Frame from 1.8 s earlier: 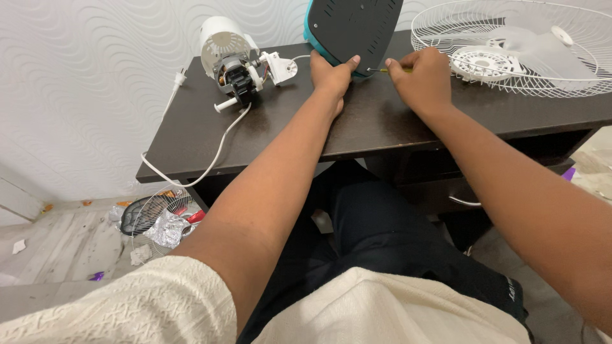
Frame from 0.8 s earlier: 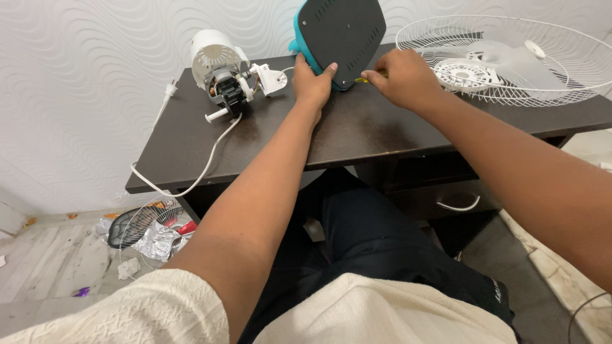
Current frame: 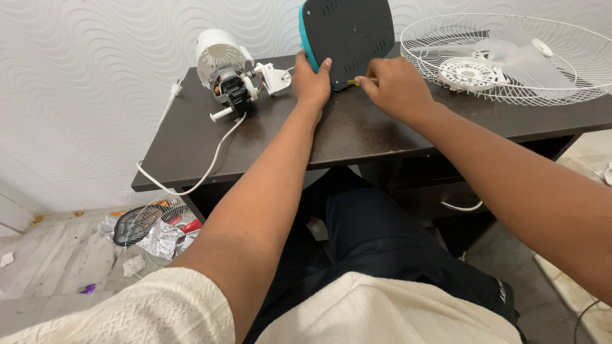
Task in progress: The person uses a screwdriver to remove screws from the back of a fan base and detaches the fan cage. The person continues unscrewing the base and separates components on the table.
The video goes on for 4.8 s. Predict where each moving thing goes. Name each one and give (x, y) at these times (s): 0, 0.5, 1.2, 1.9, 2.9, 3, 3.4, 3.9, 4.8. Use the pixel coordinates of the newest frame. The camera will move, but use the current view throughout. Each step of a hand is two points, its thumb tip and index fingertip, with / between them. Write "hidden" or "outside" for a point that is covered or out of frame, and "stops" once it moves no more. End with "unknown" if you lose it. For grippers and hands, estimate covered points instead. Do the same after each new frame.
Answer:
left hand: (328, 61)/(307, 49) (327, 63)/(306, 51) (325, 63)/(302, 50) (326, 63)/(304, 54) (328, 63)/(308, 59) stops
right hand: (355, 80)/(369, 78) (356, 80)/(372, 82) (354, 86)/(364, 76) (350, 80)/(362, 83) (354, 87)/(359, 83) (354, 84)/(357, 82) (358, 73)/(360, 91) (352, 87)/(354, 82) (356, 75)/(357, 92)

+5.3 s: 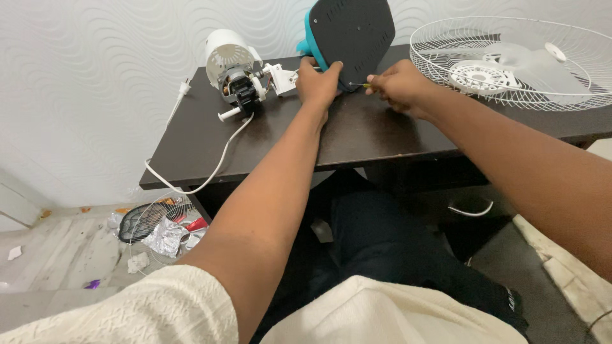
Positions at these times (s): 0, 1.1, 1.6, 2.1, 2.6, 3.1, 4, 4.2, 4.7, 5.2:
black and teal fan base: (351, 34) (355, 34) (364, 36) (364, 37) (363, 36) (364, 36) (362, 36) (361, 35) (352, 36) (351, 36)
yellow-handled screwdriver: (366, 85) (400, 59) (402, 59) (366, 92) (366, 91) (361, 84) (347, 84) (346, 84) (405, 87) (407, 82)
left hand: (340, 63)/(322, 62) (314, 50)/(305, 62) (338, 65)/(341, 69) (338, 64)/(339, 67) (336, 64)/(330, 66) (337, 64)/(331, 67) (334, 64)/(328, 70) (334, 65)/(330, 74) (321, 65)/(316, 71) (329, 64)/(316, 69)
right hand: (370, 79)/(370, 95) (384, 67)/(392, 56) (387, 56)/(409, 39) (358, 94)/(363, 88) (357, 90)/(360, 86) (354, 93)/(357, 82) (350, 84)/(354, 82) (350, 85)/(354, 85) (408, 91)/(408, 84) (404, 84)/(403, 79)

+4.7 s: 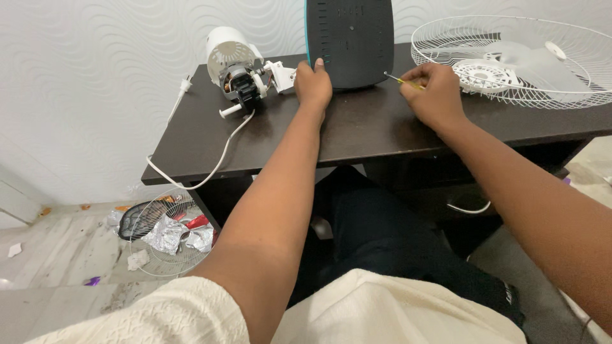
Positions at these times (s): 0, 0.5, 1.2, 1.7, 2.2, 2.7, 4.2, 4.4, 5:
yellow-handled screwdriver: (404, 82) (405, 77) (400, 73) (389, 73) (393, 73) (395, 72) (400, 72) (396, 73) (393, 70)
right hand: (407, 86)/(407, 79) (402, 79)/(401, 74) (396, 79)/(399, 72) (390, 73)/(398, 74) (393, 68)/(397, 84) (392, 75)/(400, 71) (400, 75)/(405, 67) (392, 77)/(406, 73) (393, 67)/(408, 79)

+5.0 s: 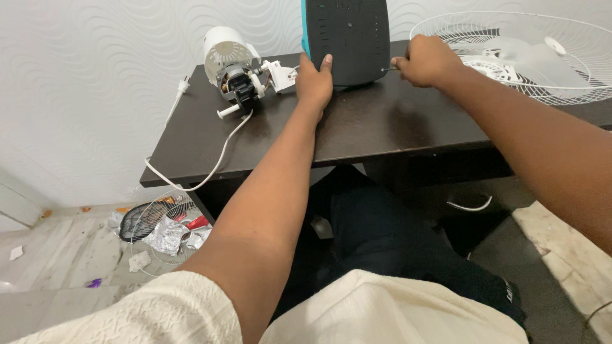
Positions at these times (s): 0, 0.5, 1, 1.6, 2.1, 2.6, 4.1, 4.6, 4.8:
black and teal fan base: (346, 29) (346, 27) (344, 23) (347, 45) (343, 42) (344, 47) (348, 39) stops
yellow-handled screwdriver: (394, 68) (399, 67) (393, 75) (420, 56) (427, 52) (419, 37) (411, 51) (462, 42) (544, 13)
left hand: (329, 57)/(314, 55) (329, 56)/(312, 52) (324, 52)/(311, 50) (306, 27)/(283, 28) (296, 30)/(286, 40) (296, 29)/(280, 34) (327, 56)/(280, 29) (338, 51)/(316, 22) (389, 54)/(388, 49)
right hand: (394, 65)/(409, 77) (398, 73)/(404, 71) (398, 73)/(407, 84) (404, 54)/(415, 75) (412, 58)/(409, 50) (408, 43)/(406, 46) (390, 58)/(405, 52) (441, 48)/(439, 43) (520, 22)/(512, 24)

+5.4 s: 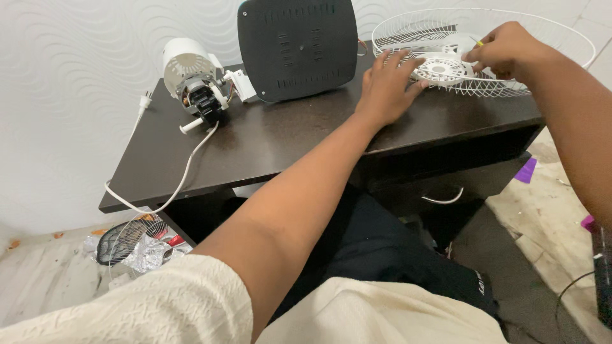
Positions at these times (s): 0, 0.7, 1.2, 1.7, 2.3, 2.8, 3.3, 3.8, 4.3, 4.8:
yellow-handled screwdriver: (479, 43) (483, 17) (448, 28) (442, 27) (441, 29) (389, 42) (396, 18) (467, 4) (468, 12) (470, 13)
round white perforated motor cover: (440, 69) (431, 38) (403, 57) (401, 57) (398, 58) (393, 67) (392, 58) (398, 50) (396, 50) (393, 48)
left hand: (425, 86)/(421, 60) (381, 48)/(387, 57) (375, 51)/(385, 63) (375, 56)/(382, 65) (374, 55)/(379, 64) (371, 55)/(379, 60) (369, 52)/(378, 60) (367, 47)/(375, 53) stops
right hand: (466, 60)/(474, 59) (467, 33)/(469, 33) (430, 45)/(435, 42) (429, 46)/(433, 40) (426, 47)/(428, 41) (379, 64)/(383, 48) (382, 39)/(388, 33) (440, 21)/(442, 22) (448, 20)/(443, 25) (448, 19)/(445, 24)

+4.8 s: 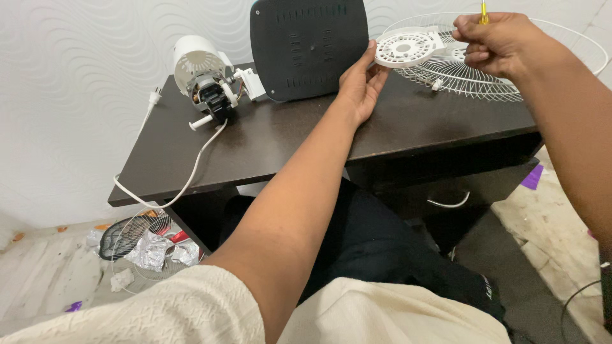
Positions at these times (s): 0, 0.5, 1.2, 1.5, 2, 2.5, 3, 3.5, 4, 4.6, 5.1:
black and teal fan base: (310, 47) (310, 47) (310, 47) (310, 47) (310, 47) (310, 47) (312, 48) (310, 47) (323, 34) (314, 23) (315, 22)
yellow-handled screwdriver: (484, 14) (462, 26) (508, 30) (495, 45) (485, 47) (427, 21) (387, 56) (380, 60) (383, 57) (380, 57) (374, 58)
round white perforated motor cover: (404, 48) (406, 48) (449, 49) (442, 67) (439, 68) (433, 69) stops
left hand: (373, 44)/(382, 51) (374, 44)/(384, 52) (375, 53)/(379, 50) (373, 50)/(376, 49) (370, 49)/(374, 48) (348, 57)/(344, 48) (314, 79)/(272, 66) (302, 70)/(241, 86) (307, 67)/(294, 65) (332, 65)/(296, 58) (334, 63)/(297, 55)
right hand: (460, 21)/(457, 26) (437, 39)/(445, 51) (487, 43)/(489, 53) (473, 61)/(476, 68) (472, 66)/(483, 71) (413, 42)/(411, 37) (366, 65)/(365, 61) (362, 72)/(362, 69) (365, 67)/(365, 65) (361, 68)/(361, 65) (351, 75)/(356, 71)

